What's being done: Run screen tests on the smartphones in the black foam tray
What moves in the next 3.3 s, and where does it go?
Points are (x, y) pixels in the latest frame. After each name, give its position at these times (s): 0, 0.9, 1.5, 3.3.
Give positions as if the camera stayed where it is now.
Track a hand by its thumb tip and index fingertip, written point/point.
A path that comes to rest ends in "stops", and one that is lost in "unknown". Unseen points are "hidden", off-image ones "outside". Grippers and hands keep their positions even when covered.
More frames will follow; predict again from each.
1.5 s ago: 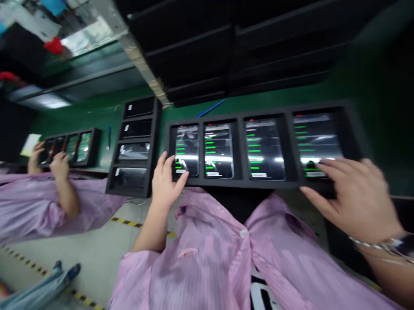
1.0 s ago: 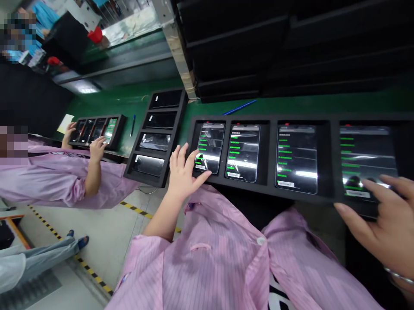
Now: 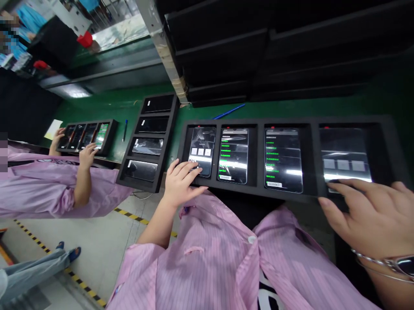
left hand: (208, 185)/(202, 170) (206, 179)/(202, 165) (205, 176)/(200, 157) (220, 172)/(210, 148)
right hand: (322, 196)/(334, 186) (317, 188)/(328, 179) (322, 187)/(336, 171) (301, 187)/(307, 159)

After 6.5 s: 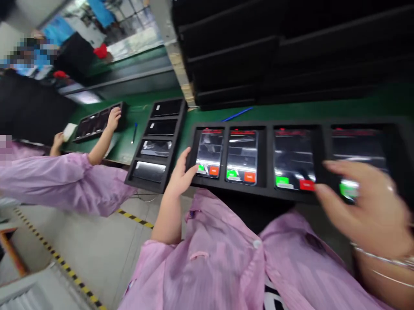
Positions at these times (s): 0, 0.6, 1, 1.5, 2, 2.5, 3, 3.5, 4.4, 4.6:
left hand: (195, 165)/(189, 149) (234, 185)/(233, 171) (206, 176)/(203, 164) (219, 179)/(214, 163) (236, 177)/(233, 161) (210, 172)/(201, 155) (212, 170)/(202, 150) (244, 168)/(238, 152) (261, 165)/(244, 133) (265, 165)/(249, 142)

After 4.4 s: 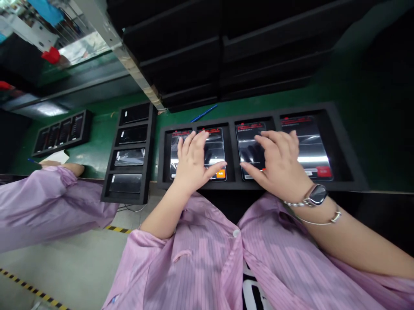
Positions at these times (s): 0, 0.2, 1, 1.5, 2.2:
left hand: (226, 166)/(208, 136) (232, 163)/(217, 143) (192, 163)/(173, 149) (199, 179)/(190, 162) (178, 186)/(167, 170)
right hand: (243, 164)/(254, 139) (236, 161)/(246, 142) unknown

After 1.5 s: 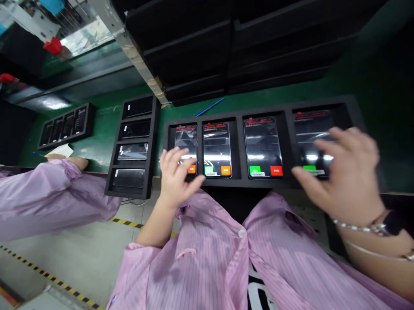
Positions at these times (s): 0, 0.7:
left hand: (204, 175)/(194, 157) (181, 181)/(171, 165)
right hand: (287, 172)/(309, 140) (298, 192)/(332, 166)

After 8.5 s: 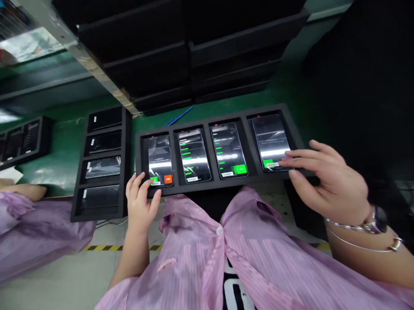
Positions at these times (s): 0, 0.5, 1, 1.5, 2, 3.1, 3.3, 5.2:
smartphone: (272, 142) (272, 142) (272, 142) (272, 142) (271, 144) (271, 152) (272, 146) hidden
left hand: (158, 189)/(154, 180) (171, 191)/(163, 177) (199, 178)/(187, 160) (167, 184)/(146, 155) (158, 180)/(146, 165) (161, 169)/(149, 153) (159, 115)/(159, 119) (177, 153)/(108, 45)
right hand: (290, 172)/(285, 168) (274, 176)/(270, 167) (235, 163)/(239, 152) (263, 161)/(266, 144) (293, 157)/(301, 144) (282, 138)/(280, 115) (247, 100)/(251, 107) unknown

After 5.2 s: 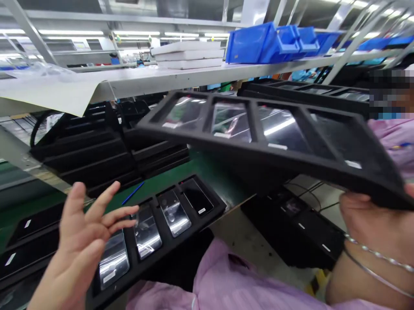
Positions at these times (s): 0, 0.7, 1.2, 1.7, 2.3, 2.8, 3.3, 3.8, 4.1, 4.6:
left hand: (115, 229)/(85, 182) (125, 235)/(115, 215) (133, 241)/(130, 221) (151, 229)/(145, 212) (163, 228)/(167, 207) (151, 249)/(147, 232) (156, 266)/(150, 253) (141, 235)/(128, 220) (152, 253)/(142, 237) (150, 253)/(139, 239)

